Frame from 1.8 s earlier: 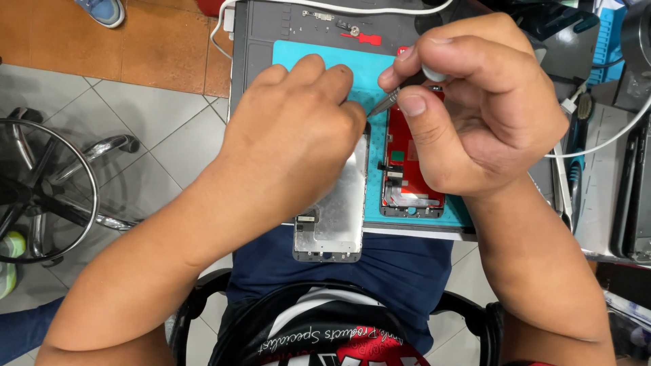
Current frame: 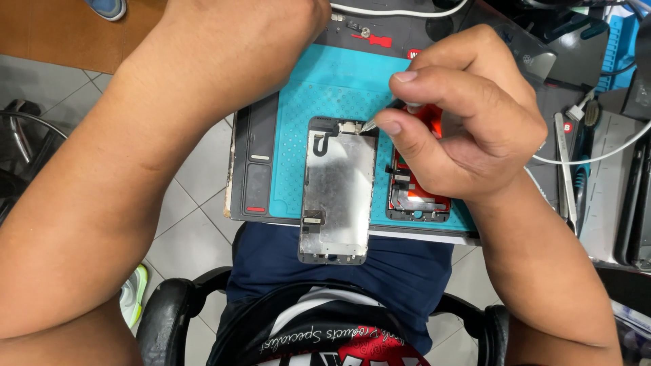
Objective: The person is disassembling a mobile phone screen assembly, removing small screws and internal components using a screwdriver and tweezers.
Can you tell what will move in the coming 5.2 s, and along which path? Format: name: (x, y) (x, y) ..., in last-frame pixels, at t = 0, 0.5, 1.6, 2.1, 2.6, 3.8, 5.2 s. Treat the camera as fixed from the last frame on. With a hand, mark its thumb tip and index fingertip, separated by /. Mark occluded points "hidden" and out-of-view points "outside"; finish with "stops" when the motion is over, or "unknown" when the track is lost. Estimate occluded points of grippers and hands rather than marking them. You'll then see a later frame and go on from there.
left hand: (279, 8)/(283, 31) (272, 21)/(275, 24) (338, 117)/(346, 113) (341, 134)/(346, 127) (350, 146)/(349, 126) (349, 155)/(353, 126) (351, 153)/(347, 128)
right hand: (384, 114)/(401, 79) (398, 102)/(392, 79) (373, 124)/(388, 81) (389, 100)/(399, 61) (410, 102)/(423, 58) (398, 104)/(407, 69) (392, 108)/(403, 84)

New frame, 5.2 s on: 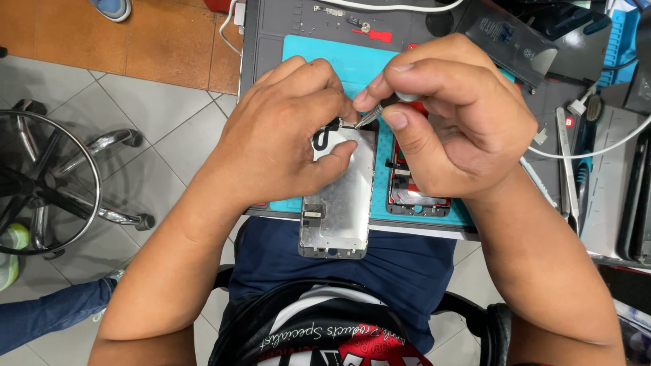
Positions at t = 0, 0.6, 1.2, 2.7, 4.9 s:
black and silver precision screwdriver: (382, 108) (384, 109) (402, 141) (417, 153) (443, 133)
left hand: (352, 148)/(348, 123) (338, 141)/(352, 119) (342, 130)/(345, 123) (341, 136)/(347, 127) (286, 21)/(277, 19)
right hand: (392, 101)/(402, 77) (396, 101)/(408, 79) (360, 145)/(373, 136) (376, 150)/(379, 148) (394, 114)/(403, 112)

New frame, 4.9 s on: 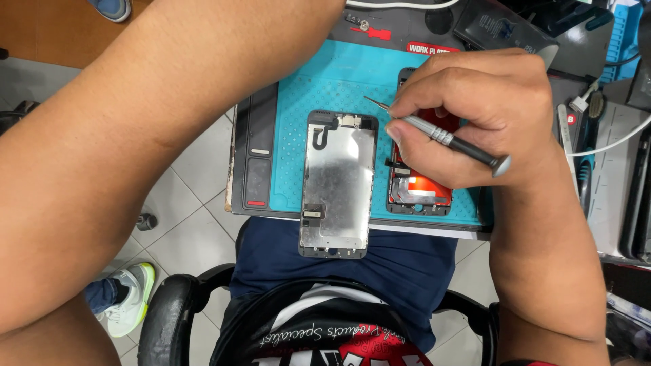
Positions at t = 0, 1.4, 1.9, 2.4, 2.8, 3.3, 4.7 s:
black and silver precision screwdriver: (439, 135) (438, 130) (436, 130) (425, 128) (427, 103) (481, 57) (407, 243)
right hand: (390, 117)/(399, 115) (387, 112)/(399, 110) (384, 112)/(396, 108) (380, 107)/(392, 110) (382, 85)/(397, 92) (472, 49)/(453, 49) (388, 250)/(382, 226)

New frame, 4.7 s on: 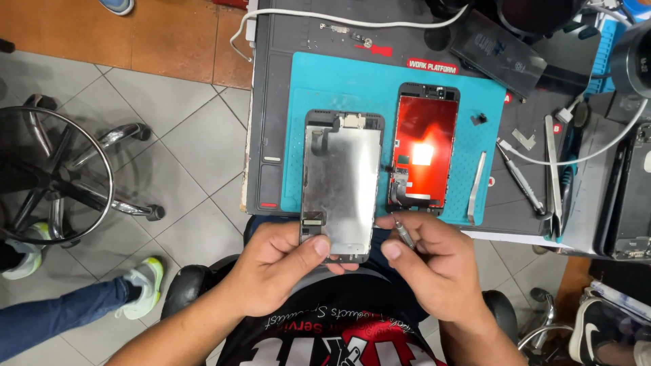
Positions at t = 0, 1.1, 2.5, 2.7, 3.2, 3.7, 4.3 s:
silver-backed phone screen assembly: (341, 187) (338, 206) stops
black and silver precision screwdriver: (406, 238) (383, 247) stops
small silver metal bracket: (352, 121) (352, 121) (347, 148) (348, 149) (349, 150) (349, 147) hidden
left hand: (326, 244)/(345, 266) (336, 167)/(330, 151) (340, 168)/(321, 158) (340, 164)/(324, 157) (342, 155)/(330, 146) (343, 154)/(330, 147) (342, 151)/(333, 142)
right hand: (389, 244)/(384, 223) (340, 270)/(374, 209) (349, 271)/(370, 214) (349, 270)/(367, 214) (352, 265)/(367, 215) stops

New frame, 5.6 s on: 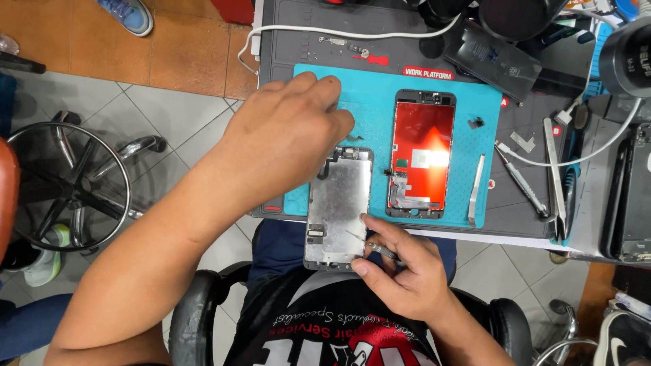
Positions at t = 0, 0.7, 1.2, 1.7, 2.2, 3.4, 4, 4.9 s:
silver-backed phone screen assembly: (339, 208) (339, 208) (338, 208) (338, 207) (338, 208) (338, 205) (338, 204) (279, 141)
black and silver precision screwdriver: (382, 250) (382, 249) (383, 250) (385, 251) (383, 251) (518, 171) (500, 171) (500, 171)
flat metal pry tool: (476, 189) (476, 189) (476, 189) (476, 189) (476, 189) (476, 189) (476, 184) (556, 201)
small black earpiece speaker: hidden hidden hidden (331, 78) (312, 80) stops
left hand: (310, 129)/(314, 137) (338, 162)/(341, 158) (346, 146)/(382, 130) (323, 96)/(343, 49) (315, 137)/(322, 119) (339, 153)/(332, 139) (318, 261)/(305, 269) (267, 107)/(237, 94)
right hand: (357, 264)/(368, 218) (358, 264)/(367, 218) (358, 264)/(367, 219) (360, 265)/(368, 221) (358, 264)/(367, 220) (511, 177)/(525, 184) (463, 229)/(482, 200) (539, 226)/(539, 214)

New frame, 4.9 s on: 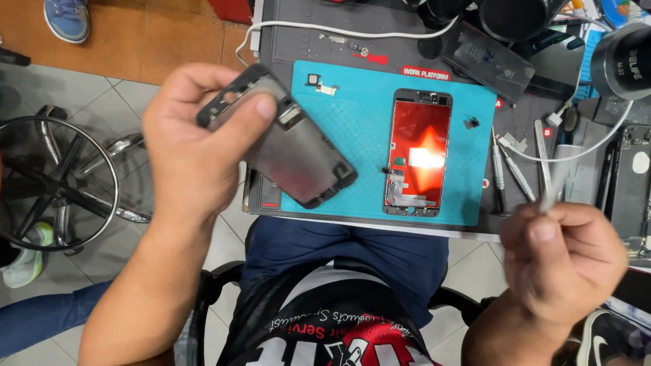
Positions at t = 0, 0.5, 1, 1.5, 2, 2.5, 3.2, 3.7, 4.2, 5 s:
silver-backed phone screen assembly: (280, 137) (328, 157) (320, 139) (330, 138) (333, 137) (327, 137) (327, 139) (329, 140) (330, 142) (334, 145)
flat metal pry tool: (549, 198) (403, 192) (444, 223) (375, 246) (373, 238) (364, 254) (380, 245) (380, 248) (385, 239) (388, 237)
left hand: (268, 103)/(239, 90) (323, 101)/(318, 94) (270, 109)/(359, 120) (291, 112)/(367, 122) (297, 113)/(368, 125) (292, 113)/(369, 144) (293, 113)/(368, 137) (297, 112)/(372, 148) (301, 114)/(375, 148) (304, 108)/(374, 133)
right hand: (532, 223)/(532, 212) (390, 225)/(385, 221) (407, 245)/(418, 240) (357, 247)/(364, 240) (360, 239)/(364, 233) (358, 249)/(357, 239) (356, 238)/(375, 239) (358, 240)/(380, 241) (362, 233)/(381, 233) (379, 235)/(390, 233)

